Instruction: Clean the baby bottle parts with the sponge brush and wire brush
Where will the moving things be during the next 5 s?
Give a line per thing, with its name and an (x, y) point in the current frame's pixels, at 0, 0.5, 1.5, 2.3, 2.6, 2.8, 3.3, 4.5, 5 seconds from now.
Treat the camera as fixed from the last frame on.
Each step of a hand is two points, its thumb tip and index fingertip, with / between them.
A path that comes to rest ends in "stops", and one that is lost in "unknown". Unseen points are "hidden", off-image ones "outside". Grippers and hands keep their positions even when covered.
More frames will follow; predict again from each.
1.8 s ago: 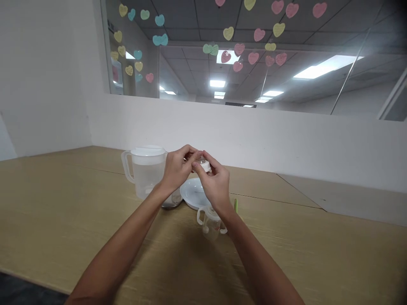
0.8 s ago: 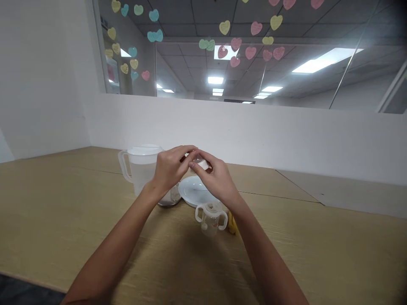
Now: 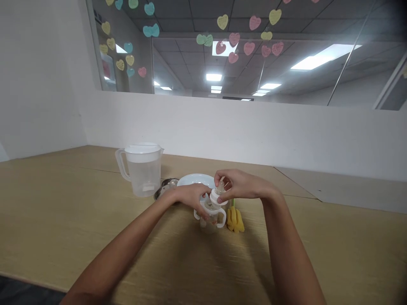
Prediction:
white bottle screw ring: (218, 198) (213, 201) (213, 205) stops
clear silicone nipple: (221, 187) (216, 193) hidden hidden (212, 199) (213, 196) (213, 199) hidden (214, 199)
left hand: (209, 222)/(217, 202) (208, 221)/(212, 208) stops
right hand: (219, 201)/(218, 189) (216, 207)/(220, 194) (203, 195)/(210, 193) (208, 199)/(217, 202) (203, 196)/(220, 200) (213, 201)/(210, 194) (207, 193)/(214, 195) (207, 204)/(208, 201) (206, 199)/(216, 193)

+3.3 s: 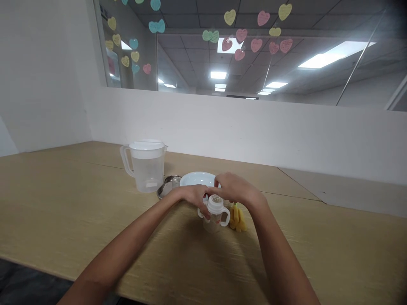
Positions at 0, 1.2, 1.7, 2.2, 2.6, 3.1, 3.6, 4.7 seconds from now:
clear dome bottle cap: (176, 183) (176, 183) (176, 183) (175, 184) (175, 184) (216, 179) (218, 189) (218, 195)
right hand: (210, 191)/(217, 193) (210, 201)/(211, 199) (209, 197)/(219, 191) (223, 184)/(232, 174) (225, 181)/(233, 174) (220, 187)/(219, 166) (220, 201)/(216, 188) (220, 204)/(221, 198)

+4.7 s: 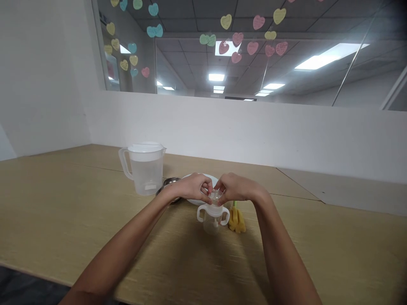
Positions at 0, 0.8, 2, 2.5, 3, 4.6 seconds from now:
left hand: (211, 205)/(212, 196) (170, 170)/(173, 160) (210, 224)/(215, 206) (209, 225)/(218, 206) (209, 225)/(218, 207) (209, 228)/(211, 212)
right hand: (217, 205)/(219, 200) (250, 184)/(246, 171) (214, 207)/(218, 199) (214, 207)/(216, 197) (215, 206)/(216, 197) (209, 201)/(206, 192)

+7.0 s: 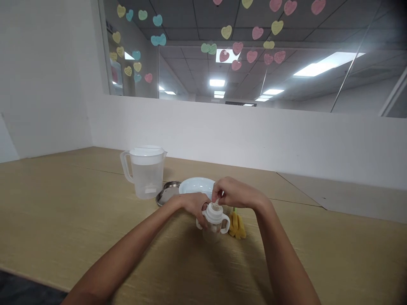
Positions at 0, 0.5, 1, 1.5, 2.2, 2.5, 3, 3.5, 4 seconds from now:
white bottle screw ring: (215, 210) (218, 204) (223, 182) (232, 166) (226, 172) (224, 174) (223, 176) (216, 180) (206, 175)
clear silicone nipple: (216, 203) (220, 195) (228, 176) (239, 163) (232, 167) (229, 169) (227, 171) (219, 173) hidden
clear bottle straw insert: hidden hidden (215, 194) (208, 172) (200, 185) (198, 192) (199, 194) hidden hidden
left hand: (207, 232)/(213, 218) (205, 231)/(207, 218) (221, 196)/(221, 191) (208, 180)/(206, 182) (200, 190)/(193, 193) (194, 188)/(188, 192) (194, 184)/(189, 185) (224, 193)/(226, 173) (217, 180)/(220, 167)
right hand: (224, 201)/(215, 204) (226, 193)/(218, 197) (232, 172)/(224, 174) (241, 161)/(237, 160) (236, 165)/(231, 164) (233, 166)/(228, 166) (231, 168)/(227, 167) (220, 168)/(218, 169) (207, 167)/(213, 180)

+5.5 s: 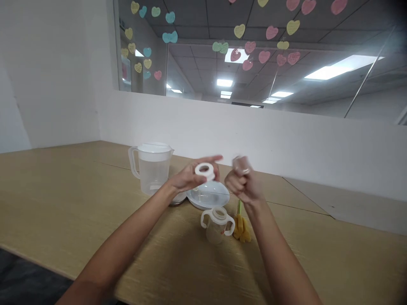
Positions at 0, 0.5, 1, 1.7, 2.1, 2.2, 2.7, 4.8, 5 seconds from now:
white bottle screw ring: (204, 171) (207, 174) (201, 188) (197, 194) stops
clear silicone nipple: (240, 165) (221, 182) (211, 198) stops
yellow sponge brush with green handle: (241, 224) (241, 224) (241, 224) (241, 224) (241, 224) (241, 224) (244, 222) (275, 212) (277, 212)
translucent pitcher with white lid: (155, 168) (155, 168) (155, 168) (155, 168) (155, 168) (155, 168) (155, 168) (156, 162) (163, 156)
left hand: (212, 181)/(221, 157) (217, 184)/(220, 168) (201, 194)/(205, 183) (197, 197)/(201, 189) (200, 199)/(201, 189) (199, 199)/(201, 188) (196, 178)/(197, 171) (133, 147)/(139, 151) (142, 140)/(145, 141)
right hand: (241, 158)/(239, 178) (222, 183)/(226, 189) (212, 201)/(217, 197) (213, 200)/(217, 198) (231, 183)/(231, 190) (240, 186)/(238, 192) (241, 210)/(236, 208) (264, 187)/(257, 186) (264, 187)/(257, 186)

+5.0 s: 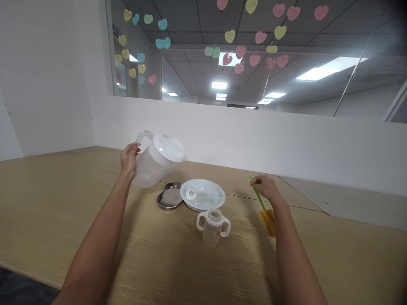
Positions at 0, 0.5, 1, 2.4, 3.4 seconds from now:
yellow sponge brush with green handle: (265, 211) (265, 211) (266, 211) (265, 211) (261, 202)
translucent pitcher with white lid: (158, 160) (163, 167) (171, 166) (146, 163) hidden
left hand: (135, 145)/(139, 146) (174, 151)/(174, 149) (170, 145)/(172, 144) (121, 155)/(129, 157) unknown
right hand: (259, 187)/(251, 187) (259, 187)/(250, 187) (259, 188)/(250, 186) (258, 188)/(250, 187) (258, 179)/(251, 177)

